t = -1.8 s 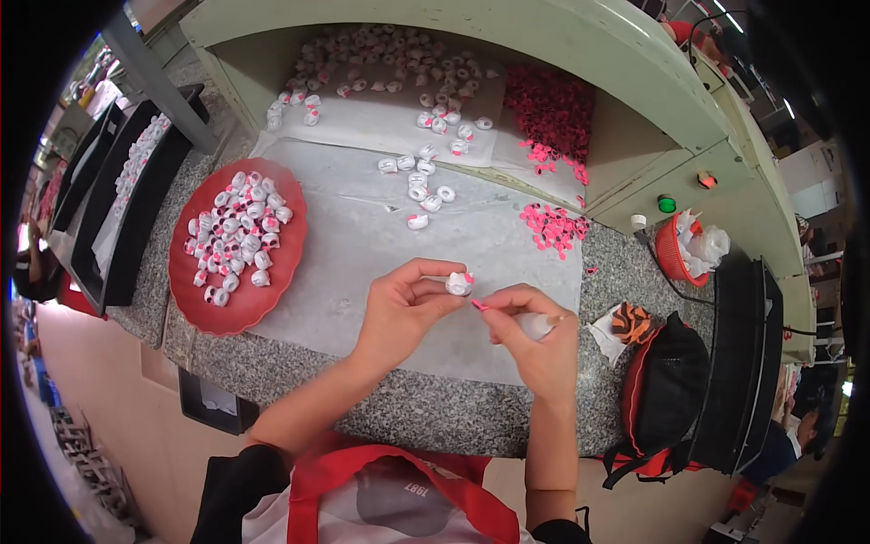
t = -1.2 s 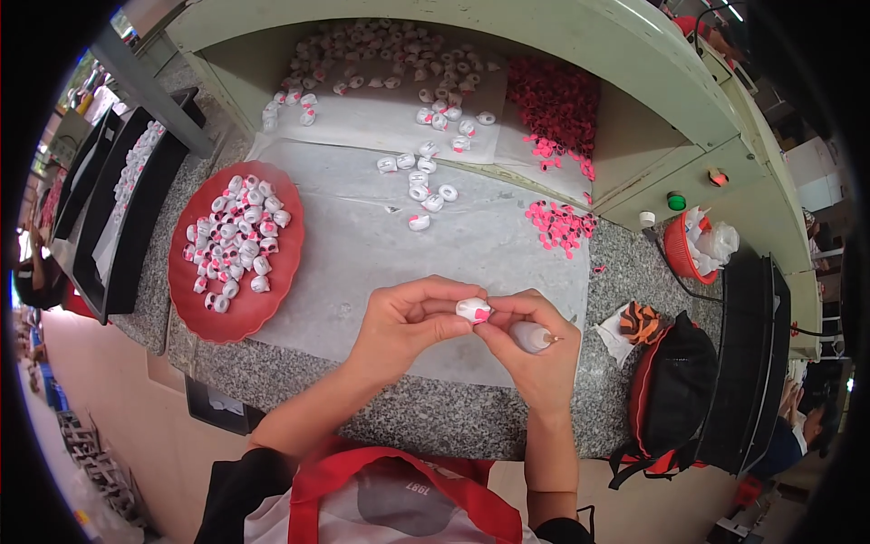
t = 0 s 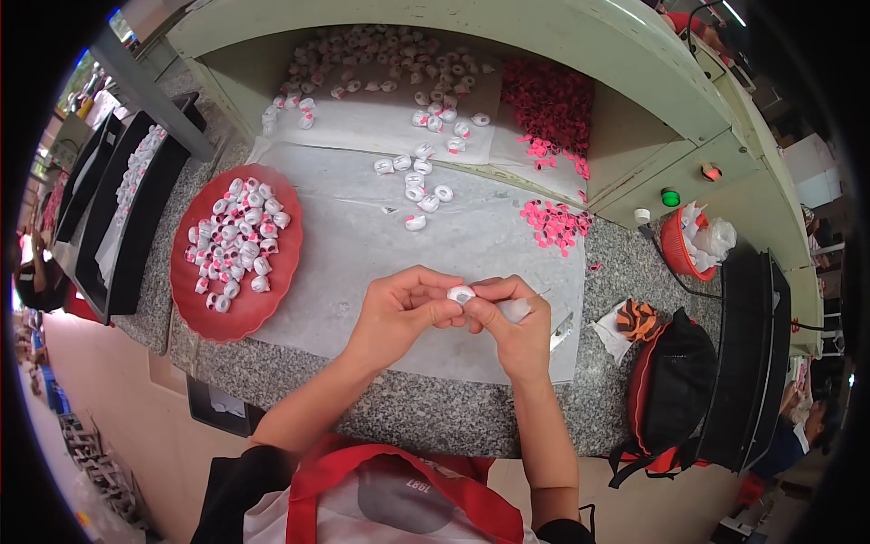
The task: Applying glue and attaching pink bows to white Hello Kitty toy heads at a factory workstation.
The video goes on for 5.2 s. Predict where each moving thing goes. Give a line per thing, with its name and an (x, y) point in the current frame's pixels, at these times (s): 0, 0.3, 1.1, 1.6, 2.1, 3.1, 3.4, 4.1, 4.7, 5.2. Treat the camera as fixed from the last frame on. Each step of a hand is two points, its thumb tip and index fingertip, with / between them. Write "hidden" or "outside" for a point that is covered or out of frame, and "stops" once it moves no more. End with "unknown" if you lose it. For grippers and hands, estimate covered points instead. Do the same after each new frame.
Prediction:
translucent glue bottle: (515, 310) (513, 295) (547, 283) (565, 314) (558, 348) (525, 373) (528, 369) (532, 369) (573, 321) (522, 365)
white Hello Kitty head: (415, 223) (415, 223) (456, 257) (447, 275) (448, 289) stops
left hand: (452, 304)/(455, 283) (305, 221)/(298, 190) (453, 262)/(463, 241) (432, 279)/(450, 247) (450, 302)/(447, 256) (448, 307)/(448, 269) (450, 307)/(449, 269) (447, 309)/(446, 272) (446, 309)/(449, 269) (447, 305)/(450, 263)
right hand: (469, 305)/(474, 294) (481, 293)/(498, 268) (527, 285)/(552, 261) (564, 312)/(566, 283) (548, 343)/(572, 315) (501, 355)/(521, 340) (505, 353)/(526, 339) (509, 354)/(532, 340) (557, 324)/(574, 291) (501, 355)/(510, 333)

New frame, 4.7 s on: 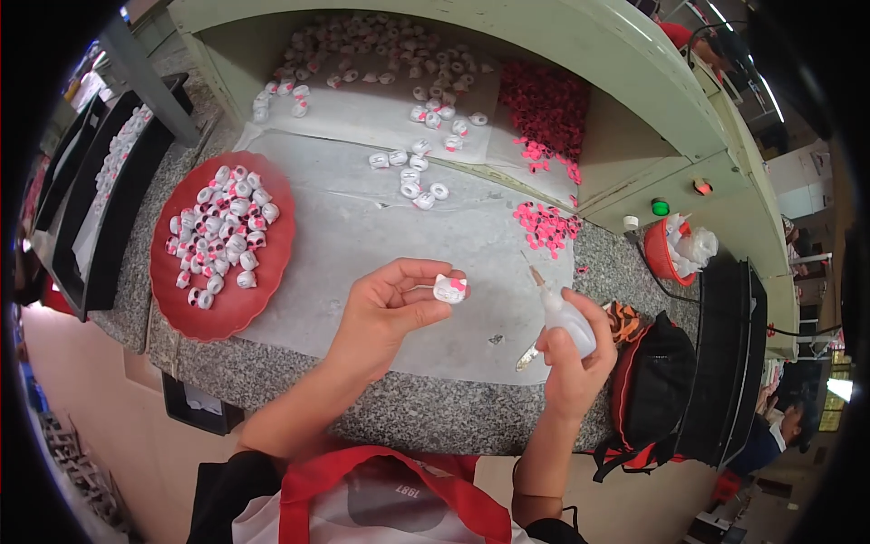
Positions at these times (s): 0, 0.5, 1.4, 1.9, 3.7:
translucent glue bottle: (567, 324) (522, 368) (583, 256) (560, 274) (501, 320)
small pink toy piece: hidden hidden hidden (543, 267) (461, 306)
right hand: (552, 328)/(567, 294) (501, 358)/(511, 337) (564, 257)/(570, 254) (544, 276)/(553, 273) (462, 309)/(475, 292)

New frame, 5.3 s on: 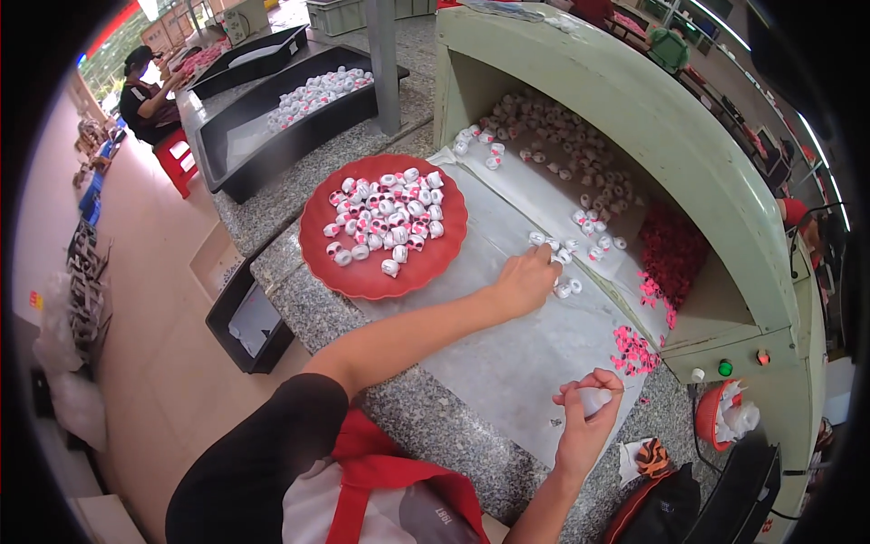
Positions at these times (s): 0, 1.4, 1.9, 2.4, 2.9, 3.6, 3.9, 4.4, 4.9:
translucent glue bottle: (594, 400) (577, 435) (579, 437) (582, 439) (583, 434) (624, 392) (597, 414) (583, 412) (580, 412)
white Hello Kitty head: hidden (549, 355) (548, 356) (546, 354) (547, 357) (548, 368) (547, 364) (552, 374) (552, 377)
small pink toy piece: hidden hidden hidden hidden hidden (614, 381) (560, 381) (552, 382) (552, 383)
left hand: (549, 284)/(556, 275) (536, 365)/(554, 344) (537, 370)/(551, 339) (534, 370)/(550, 338) (535, 372)/(551, 340) (537, 382)/(554, 355) (538, 376)/(553, 354) (540, 382)/(561, 361) (541, 383)/(559, 366)
right hand: (573, 386)/(597, 371) (567, 419)/(584, 414) unknown

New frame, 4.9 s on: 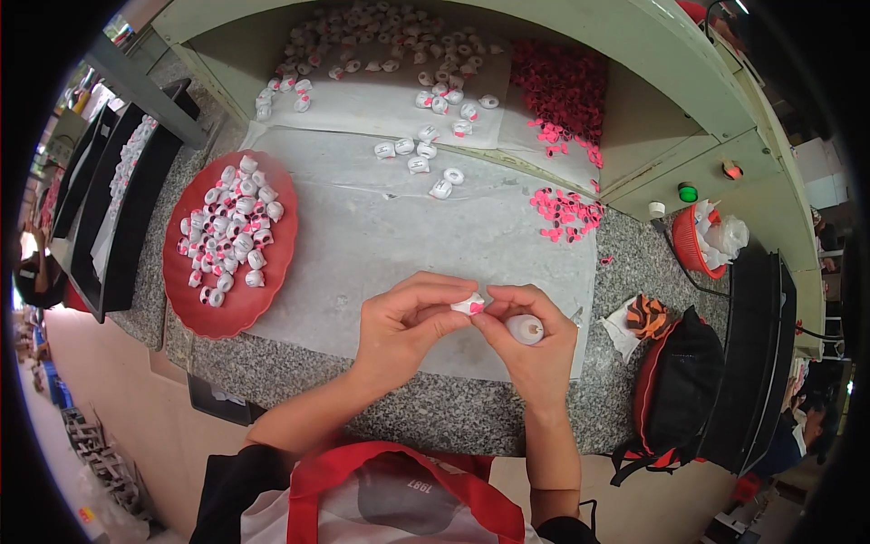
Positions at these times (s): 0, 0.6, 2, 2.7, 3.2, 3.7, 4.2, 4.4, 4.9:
translucent glue bottle: (525, 329) (510, 331) (531, 304) (528, 307) (531, 310) (534, 313) (549, 296) (532, 298) (545, 300)
bunch of white toy heads: (446, 106) (446, 106) (446, 106) (446, 106) (446, 106) (453, 116) (437, 167) stops
left hand: (459, 319)/(468, 292) (452, 305)/(458, 278) outside unknown
right hand: (481, 319)/(490, 296) (471, 322)/(481, 297) (498, 289)/(498, 288) (493, 297)/(493, 298) (502, 293)/(503, 295) (497, 301)/(501, 299) (514, 285)/(516, 283) (498, 288)/(501, 286) (515, 297)/(535, 270)

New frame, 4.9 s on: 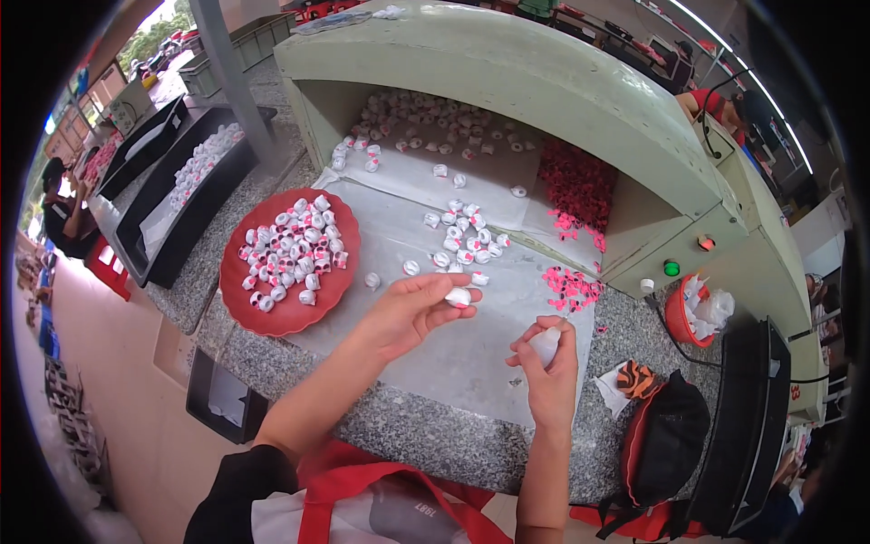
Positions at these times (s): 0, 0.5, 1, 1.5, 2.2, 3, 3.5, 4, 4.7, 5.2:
translucent glue bottle: (544, 345) (557, 350) (546, 393) (536, 394) (535, 395) (539, 398) (538, 395) (545, 386) (608, 348) (532, 371)
white Hello Kitty head: (458, 296) (468, 316) (481, 329) (481, 333) (478, 332) (478, 333) (481, 337) (476, 329) (484, 341) (486, 346)
small pink toy piece: hidden hidden hidden hidden hidden hidden hidden hidden (587, 326) (488, 353)
left hand: (448, 286)/(464, 273) (445, 297)/(471, 301) (473, 346)/(478, 308) (471, 349)/(480, 313) (468, 347)/(481, 314) (468, 347)/(475, 314) (471, 352)/(483, 319) (472, 351)/(485, 318) (477, 357)/(487, 325) (476, 356)/(489, 330)
right hand: (520, 341)/(538, 322) (550, 352)/(557, 332) (533, 387)/(548, 372) (522, 384)/(533, 371) (516, 384)/(532, 371) (521, 385)/(535, 373) (524, 383)/(533, 372) (539, 378)/(547, 364) (587, 332)/(588, 334) (498, 356)/(507, 349)

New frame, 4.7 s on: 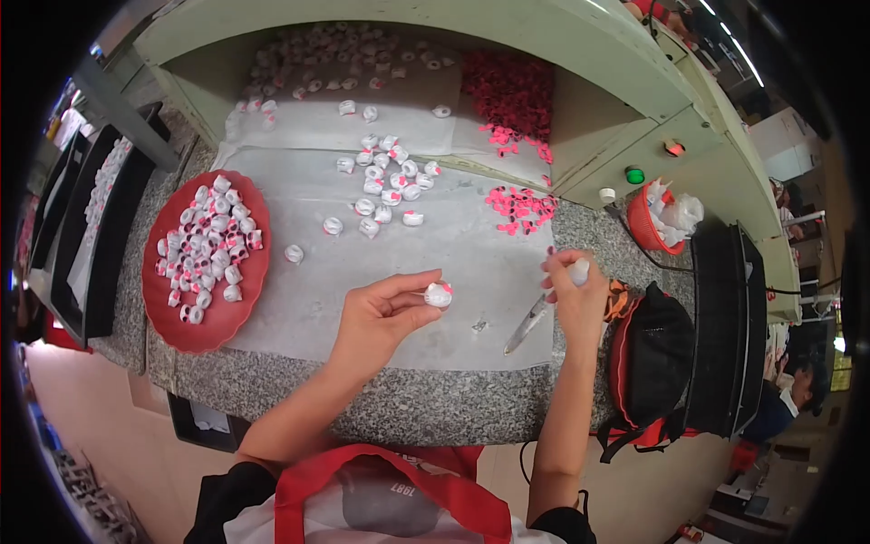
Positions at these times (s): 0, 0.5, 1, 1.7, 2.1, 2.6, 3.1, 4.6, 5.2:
translucent glue bottle: (578, 273) (499, 319) (496, 315) (500, 311) (498, 312) (491, 308) (490, 316) (501, 297) (506, 356)
white Hello Kitty head: (294, 253) (294, 253) (294, 253) (294, 253) (294, 253) (294, 253) (294, 253) (419, 272) (427, 285)
small pink toy piece: (551, 252) (444, 308) (449, 311) hidden hidden hidden (447, 297) hidden hidden
left hand: (434, 314)/(437, 274) (432, 315)/(440, 281) (436, 316)/(448, 288) unknown
right hand: (552, 259)/(553, 261) (456, 309)/(465, 298) (454, 318)/(456, 297) (455, 314)/(471, 298) (452, 318)/(461, 300) (450, 308)/(456, 297) (449, 314)/(458, 292) (476, 303)/(504, 264) (482, 345)/(500, 326)

